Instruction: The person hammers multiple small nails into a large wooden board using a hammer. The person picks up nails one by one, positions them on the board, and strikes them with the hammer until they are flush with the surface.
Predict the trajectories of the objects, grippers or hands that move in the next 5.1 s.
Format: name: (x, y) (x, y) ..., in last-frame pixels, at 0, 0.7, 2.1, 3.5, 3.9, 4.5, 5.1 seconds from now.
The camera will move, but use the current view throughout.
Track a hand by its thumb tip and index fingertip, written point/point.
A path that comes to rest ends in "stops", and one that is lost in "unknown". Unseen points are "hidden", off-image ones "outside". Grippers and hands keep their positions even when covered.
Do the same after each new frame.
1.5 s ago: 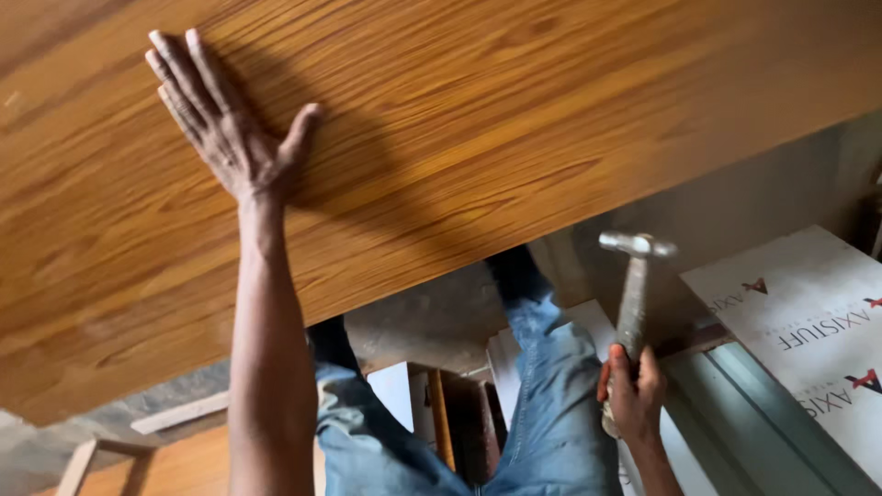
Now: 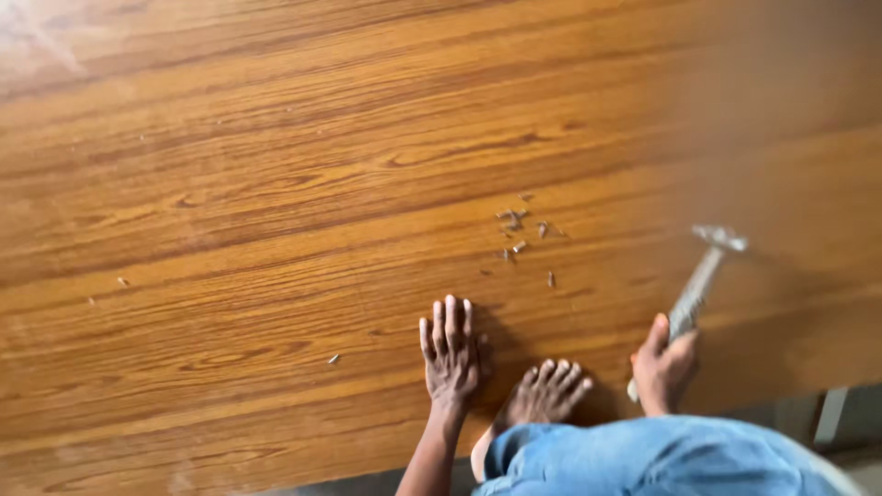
ball-peen hammer: (692, 296) (694, 309) (508, 147) (424, 113) (428, 117) (542, 144) (629, 190)
left hand: (483, 335)/(465, 303) (511, 209)/(507, 198) (345, 86)/(340, 97) unknown
right hand: (656, 317)/(666, 334) (655, 332)/(661, 344) (500, 186)/(518, 197) (433, 148)/(451, 141) (432, 147)/(451, 139) (547, 185)/(580, 159) (612, 233)/(643, 223)

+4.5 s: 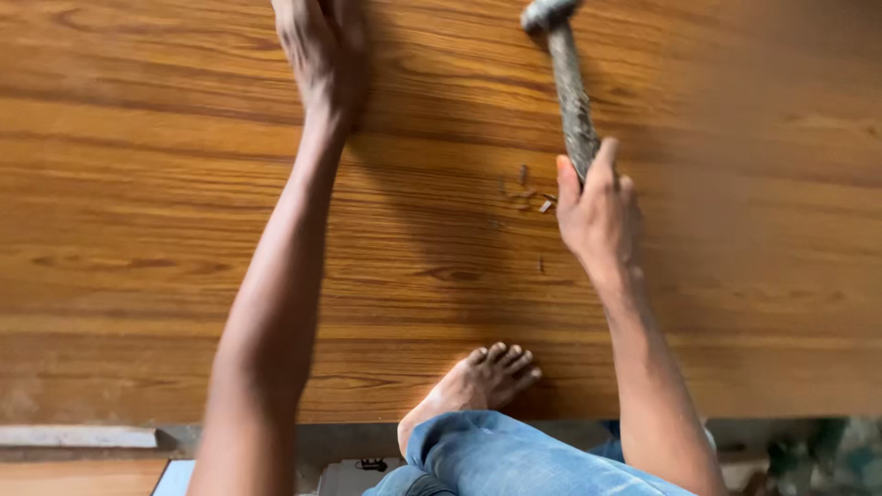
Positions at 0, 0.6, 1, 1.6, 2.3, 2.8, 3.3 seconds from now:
ball-peen hammer: (575, 110) (640, 192) (641, 192) (633, 187) (557, 65) (621, 96) (619, 254)
left hand: (338, 9)/outside (487, 174)/(500, 172) (475, 108)/(487, 109) outside outside/(429, 8) outside (468, 85)/(466, 83)
right hand: (564, 160)/(607, 142) (609, 232)/(640, 230) (606, 228)/(631, 227) (595, 219)/(616, 230) (533, 103)/(548, 110) (575, 158)/(583, 171) (586, 284)/(588, 295)

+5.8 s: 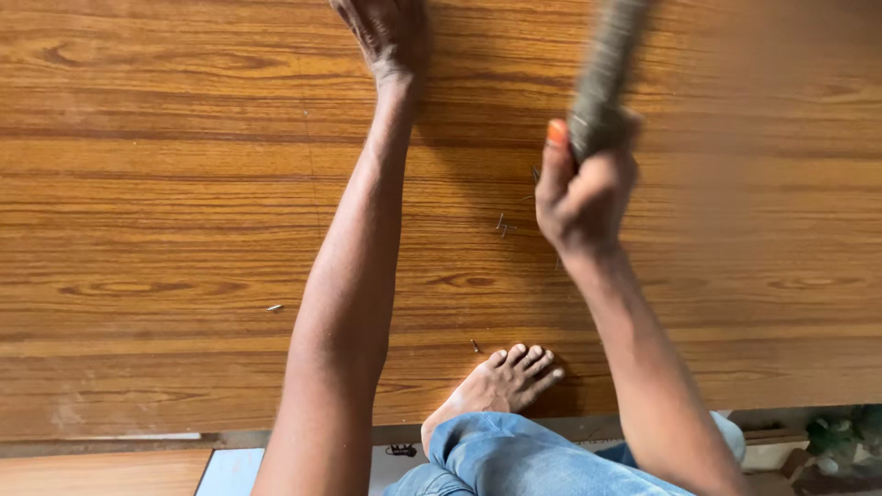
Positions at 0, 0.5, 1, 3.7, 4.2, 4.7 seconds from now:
ball-peen hammer: (606, 76) (568, 57) (582, 76) (755, 114) (670, 104) (667, 145)
right hand: (553, 110)/(573, 106) (550, 93)/(576, 89) (572, 124)/(624, 99) (689, 152)/(695, 149) (624, 139)/(643, 144) (626, 179)/(648, 193)

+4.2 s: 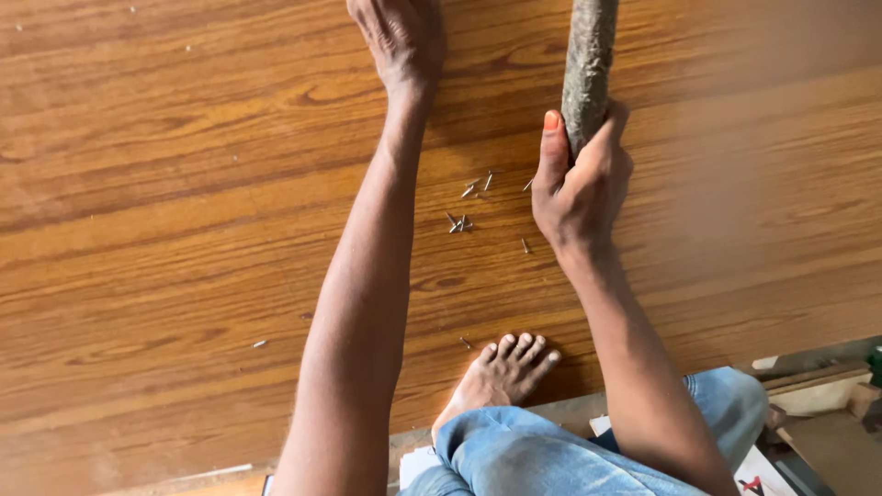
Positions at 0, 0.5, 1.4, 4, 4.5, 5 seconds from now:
ball-peen hammer: (588, 69) (612, 106) (610, 109) (643, 79) (623, 70) (604, 58)
right hand: (549, 115)/(575, 114) (576, 150)/(605, 158) (584, 150)/(610, 153) (608, 112)/(623, 122) (596, 102)/(621, 99) (596, 91)/(633, 79)

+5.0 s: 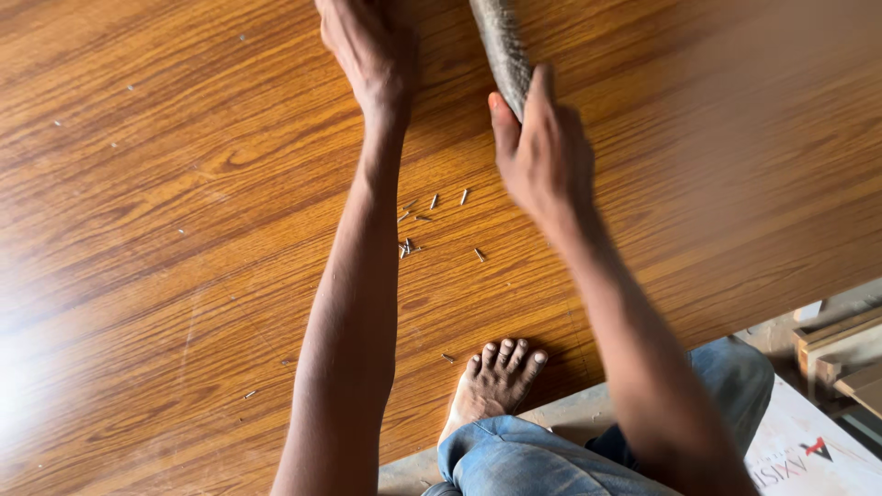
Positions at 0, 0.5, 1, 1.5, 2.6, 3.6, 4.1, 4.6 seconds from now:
ball-peen hammer: (506, 58) (565, 59) (508, 59) (536, 94) (547, 113) (588, 120) (459, 77) (433, 63)
left hand: outside (371, 2)/outside (375, 2)/outside (343, 23)/(338, 23) (440, 182)/(451, 157) outside unknown
right hand: (504, 92)/(543, 70) (517, 79)/(551, 71) (493, 84)/(531, 68) (516, 120)/(572, 83) (534, 161)/(585, 138) (556, 172)/(573, 181) (453, 131)/(482, 127) (440, 113)/(474, 103)

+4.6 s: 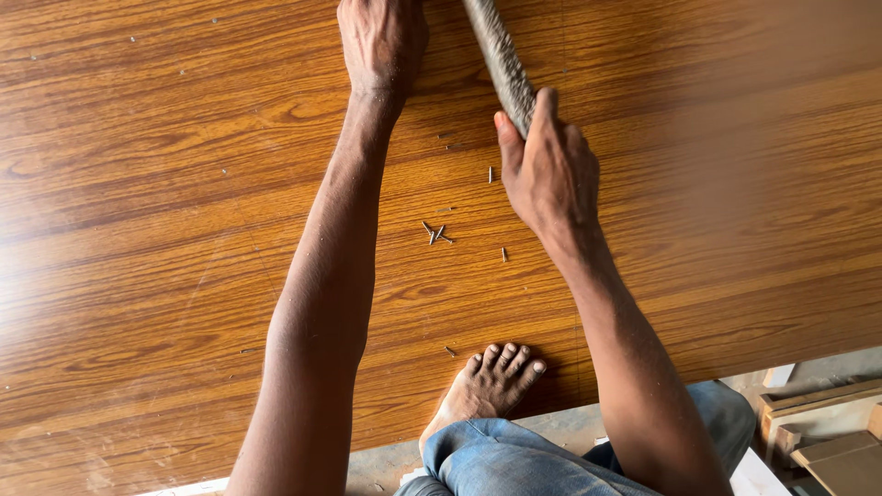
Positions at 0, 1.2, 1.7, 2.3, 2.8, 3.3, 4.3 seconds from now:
ball-peen hammer: (506, 66) (508, 54) (542, 59) (680, 153) (686, 261) (673, 259) (692, 234)
pile of small nails: (444, 230) (444, 230) (444, 230) (444, 230) (464, 240) (484, 249) (487, 152)
right hand: (503, 114)/(534, 111) (495, 88)/(528, 80) (497, 64)/(549, 39) (639, 195)/(657, 200) (656, 291)/(657, 300) (647, 288)/(660, 286) (681, 277)/(693, 277)

